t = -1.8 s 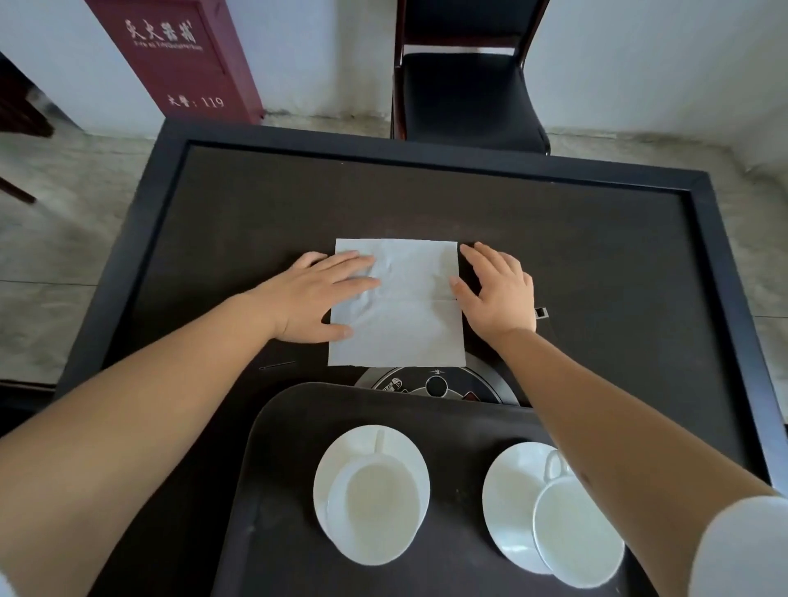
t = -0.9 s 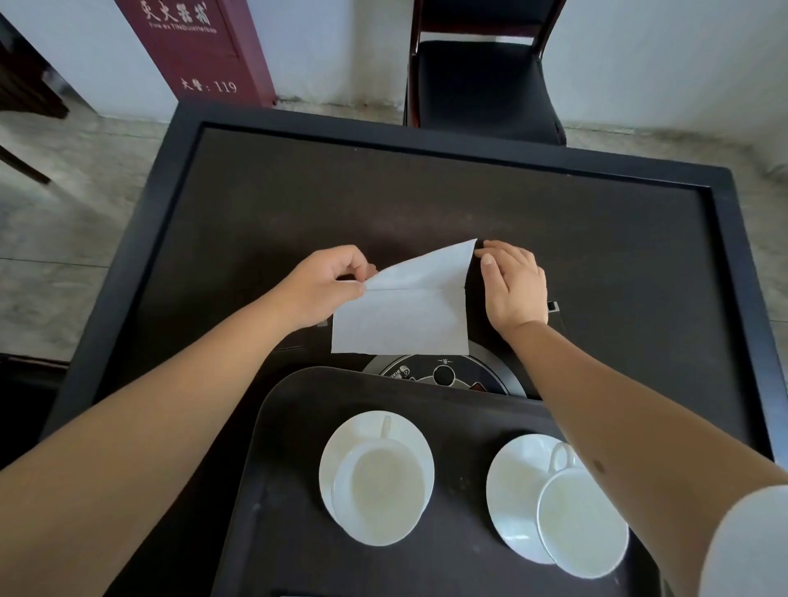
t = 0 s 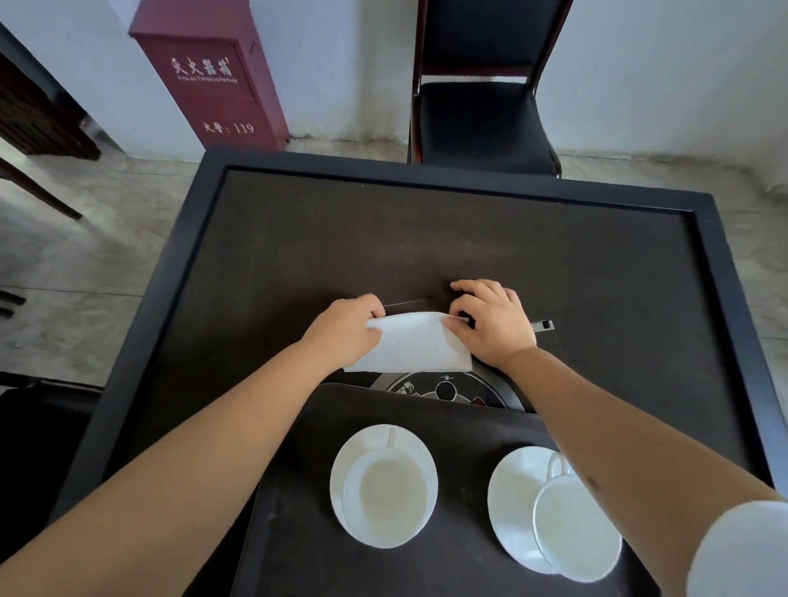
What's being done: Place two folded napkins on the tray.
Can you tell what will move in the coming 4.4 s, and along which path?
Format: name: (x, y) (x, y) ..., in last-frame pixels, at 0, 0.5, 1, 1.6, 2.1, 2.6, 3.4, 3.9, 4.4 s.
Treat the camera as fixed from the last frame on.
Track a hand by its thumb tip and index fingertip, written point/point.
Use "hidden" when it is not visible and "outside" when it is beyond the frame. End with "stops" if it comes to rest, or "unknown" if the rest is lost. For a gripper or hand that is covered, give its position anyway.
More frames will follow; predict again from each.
white paper napkin: (410, 343) (422, 357) outside outside outside outside outside stops
left hand: (372, 326)/(378, 320) (366, 334)/(364, 329) outside/(331, 596) outside outside outside outside outside outside
right hand: (449, 319)/(453, 320) (485, 349)/(488, 357) outside outside outside outside outside outside outside

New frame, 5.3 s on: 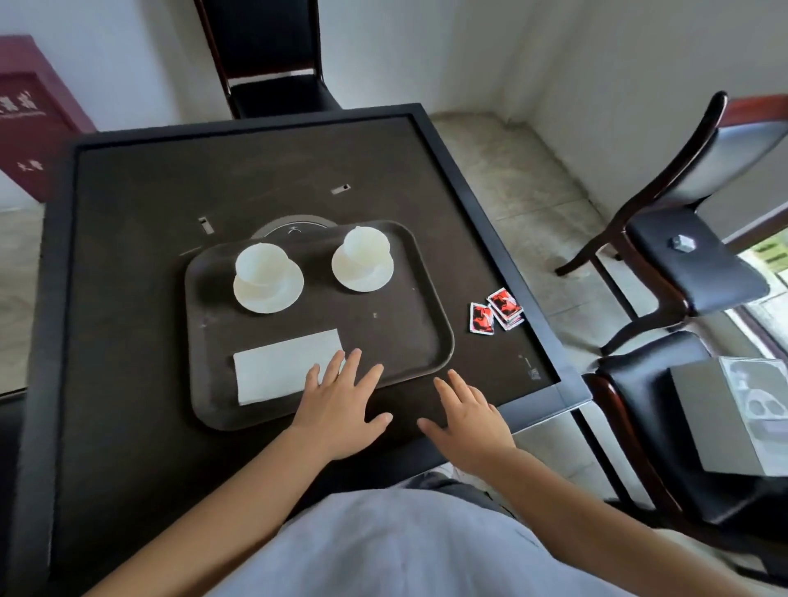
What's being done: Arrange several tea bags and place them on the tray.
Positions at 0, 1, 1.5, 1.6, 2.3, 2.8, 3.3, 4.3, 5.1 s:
stack of red tea bags: (481, 319) (488, 318) (483, 324) (483, 322) (465, 349) (486, 332) (490, 336) (476, 334) (496, 336)
red tea bag: (505, 304) (505, 304) (502, 301) (502, 301) (501, 323) (498, 331) hidden hidden hidden
red tea bag: hidden hidden hidden hidden (629, 273) (629, 273) (629, 273) (572, 286) hidden
left hand: (386, 409)/(377, 361) (485, 326)/(485, 299) (486, 319)/(483, 319) (483, 315)/(481, 314) (464, 349)/(460, 340) (487, 330)/(486, 323) (487, 329)/(486, 324) (473, 331)/(474, 322) (496, 340)/(499, 332)
right hand: (419, 417)/(435, 375) (504, 341)/(501, 318) (505, 335)/(505, 302) (506, 332)/(503, 306) (514, 324)/(510, 324) (499, 326)/(489, 323) (497, 324)/(493, 326) (506, 319)/(510, 322) (505, 326)/(495, 315)

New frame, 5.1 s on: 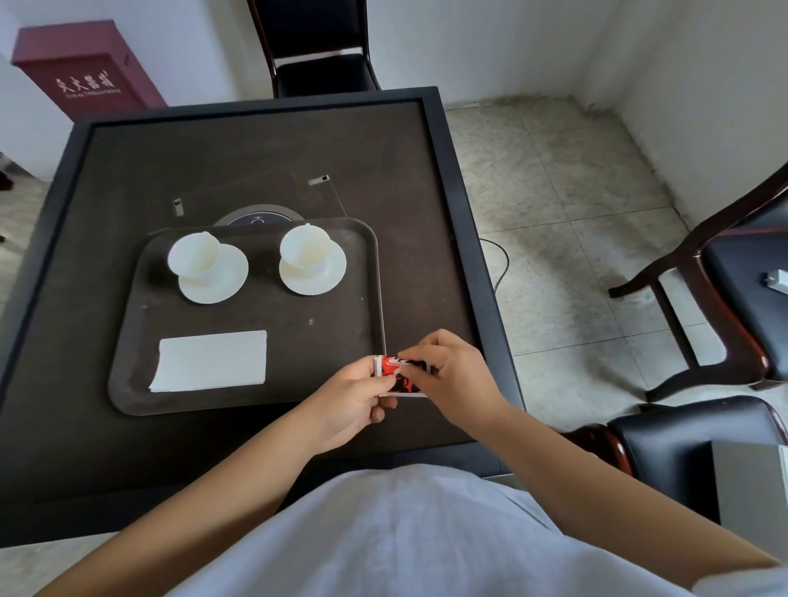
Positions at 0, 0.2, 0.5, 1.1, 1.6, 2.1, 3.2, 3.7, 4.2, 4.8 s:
stack of red tea bags: (399, 375) (393, 379) (372, 384) (315, 371) (313, 357) (320, 346) stops
left hand: (395, 380)/(406, 371) (384, 380)/(396, 371) (364, 384)/(369, 371) (308, 371)/(313, 362) (299, 352)/(302, 355) (305, 344)/(306, 332) (307, 361)/(308, 338) (315, 363)/(309, 314) (296, 289)/(279, 251) (308, 270)/(297, 231)
right hand: (405, 367)/(399, 351) (397, 373)/(399, 345) (386, 379)/(384, 369) (319, 364)/(325, 363) (320, 352)/(326, 348) (328, 340)/(339, 332) (336, 357)/(327, 338) (328, 365)/(326, 321) (307, 302)/(319, 257) (318, 273)/(317, 227)

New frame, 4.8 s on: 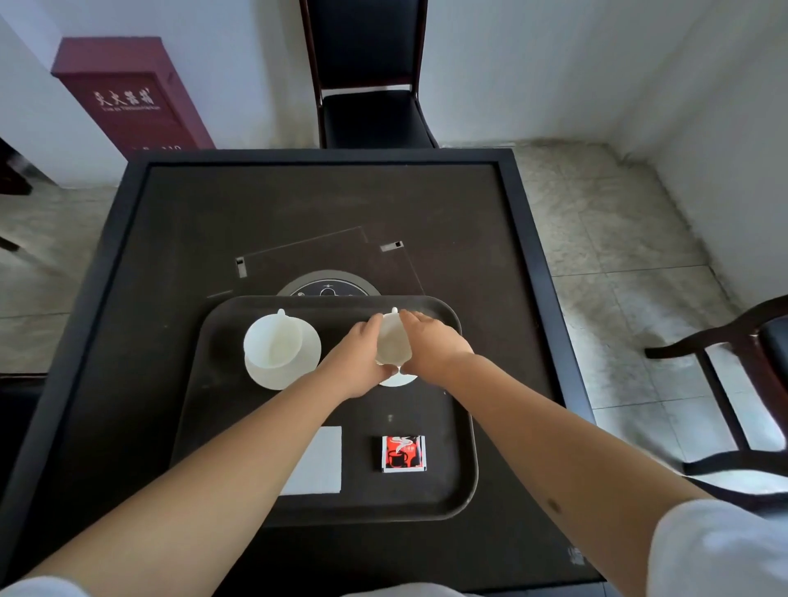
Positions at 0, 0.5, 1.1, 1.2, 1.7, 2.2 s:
left hand: (397, 367)/(384, 318) (373, 348)/(367, 336) (370, 350)/(358, 334) (371, 347)/(364, 333) (363, 344)/(366, 323) (370, 349)/(375, 321)
right hand: (404, 367)/(403, 313) (403, 352)/(412, 320) (415, 328)/(408, 330) (417, 330)/(414, 336) (413, 331)/(404, 335) (425, 334)/(411, 328)

